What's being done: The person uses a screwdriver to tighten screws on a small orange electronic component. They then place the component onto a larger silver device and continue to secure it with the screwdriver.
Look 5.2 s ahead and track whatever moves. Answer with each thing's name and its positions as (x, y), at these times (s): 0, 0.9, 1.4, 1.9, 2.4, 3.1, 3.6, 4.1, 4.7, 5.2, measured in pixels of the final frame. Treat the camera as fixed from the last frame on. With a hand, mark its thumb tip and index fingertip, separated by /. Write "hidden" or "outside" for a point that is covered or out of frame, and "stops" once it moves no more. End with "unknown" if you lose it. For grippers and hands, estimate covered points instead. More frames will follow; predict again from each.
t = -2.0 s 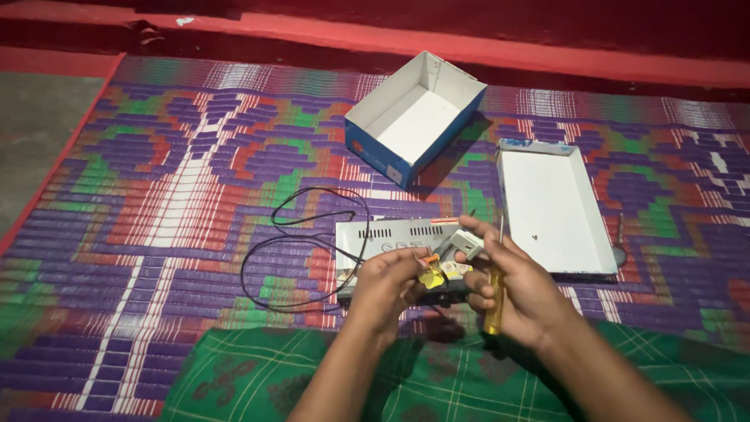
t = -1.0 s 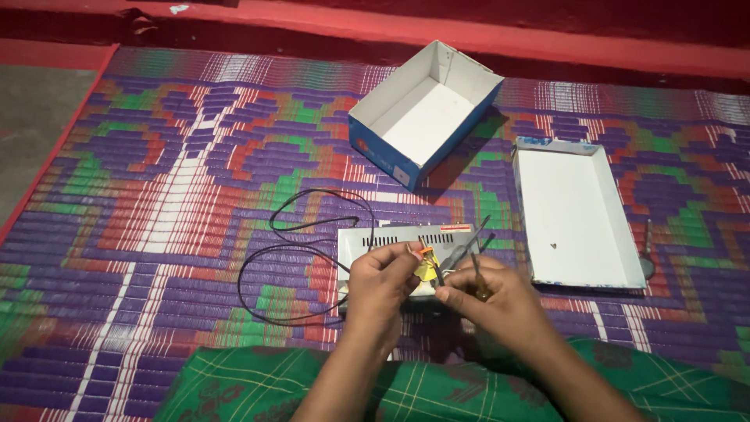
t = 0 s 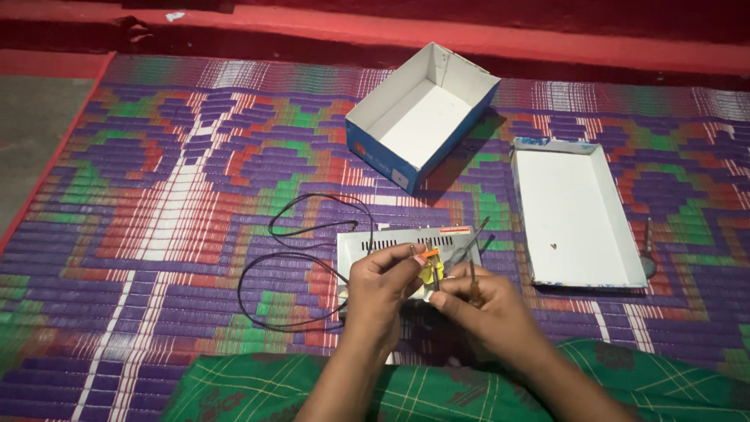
yellow-handled screwdriver: (475, 288) (466, 293) (461, 295) (458, 276) (456, 258) (514, 265) (498, 274) (494, 271) (495, 279) (498, 286)
small orange and yellow plug on a black cord: (431, 265) (428, 264) (417, 263) (420, 253) (424, 254) (426, 266) (432, 269) (432, 268) (441, 269) (448, 271)
left hand: (421, 258)/(426, 248) (418, 262)/(420, 256) (401, 254)/(406, 250) (407, 251)/(409, 246) (412, 253)/(415, 254) (412, 260)/(409, 264) (419, 263)/(416, 267) (420, 264)/(416, 269) (430, 269)/(427, 265) (448, 280)/(440, 261)
right hand: (435, 301)/(430, 301) (444, 298)/(434, 267) (423, 305)/(432, 296) (457, 276)/(453, 226) (476, 256)/(471, 240) (463, 268)/(458, 260) (450, 275)/(450, 268) (450, 278)/(453, 276) (452, 268)/(460, 262) (461, 276)/(472, 264)

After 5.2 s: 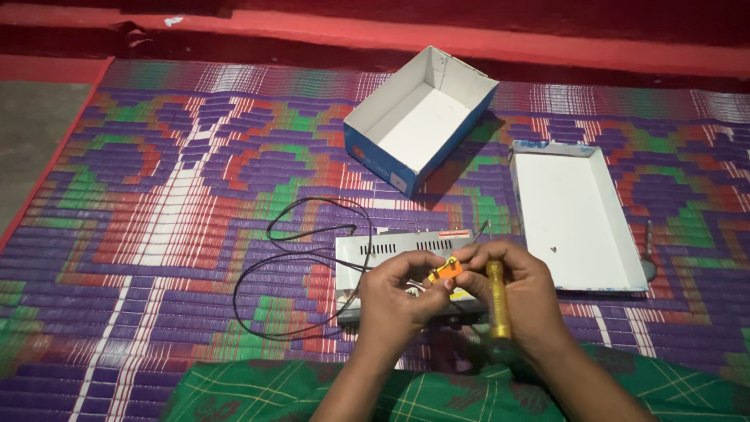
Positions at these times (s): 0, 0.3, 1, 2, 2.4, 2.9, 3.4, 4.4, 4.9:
yellow-handled screwdriver: (497, 287) (488, 295) (492, 292) (482, 298) (485, 297) (493, 290) (497, 281) (464, 298) (469, 305)
small orange and yellow plug on a black cord: (446, 273) (446, 273) (442, 272) (444, 274) (443, 274) (447, 274) (450, 286) (424, 267) (430, 273)
left hand: (446, 281)/(439, 263) (446, 281)/(440, 263) (441, 279)/(429, 254) (442, 276)/(429, 267) (439, 276)/(428, 269) (441, 276)/(433, 268) (444, 276)/(448, 277) (412, 260)/(416, 257) (421, 266)/(424, 265)
right hand: (460, 278)/(471, 266) (459, 282)/(463, 269) (457, 275)/(452, 259) (454, 278)/(453, 266) (453, 279)/(459, 269) (452, 276)/(461, 269) (457, 274)/(465, 261) (436, 286)/(438, 263) (441, 284)/(445, 262)

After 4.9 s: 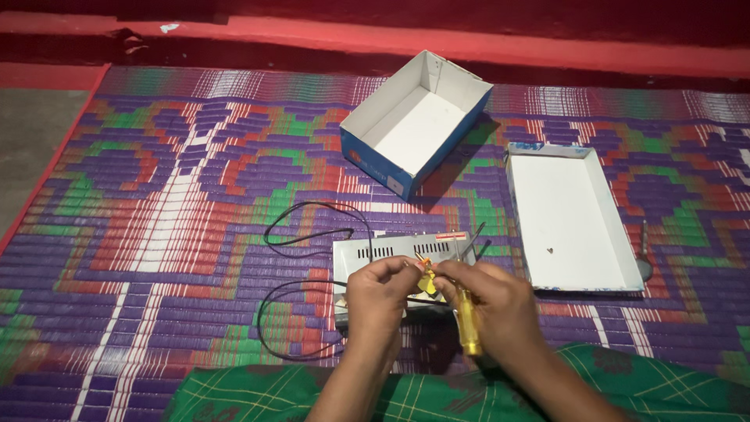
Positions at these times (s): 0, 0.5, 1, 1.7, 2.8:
yellow-handled screwdriver: (465, 307) (459, 304) (455, 313) (475, 310) (483, 305)

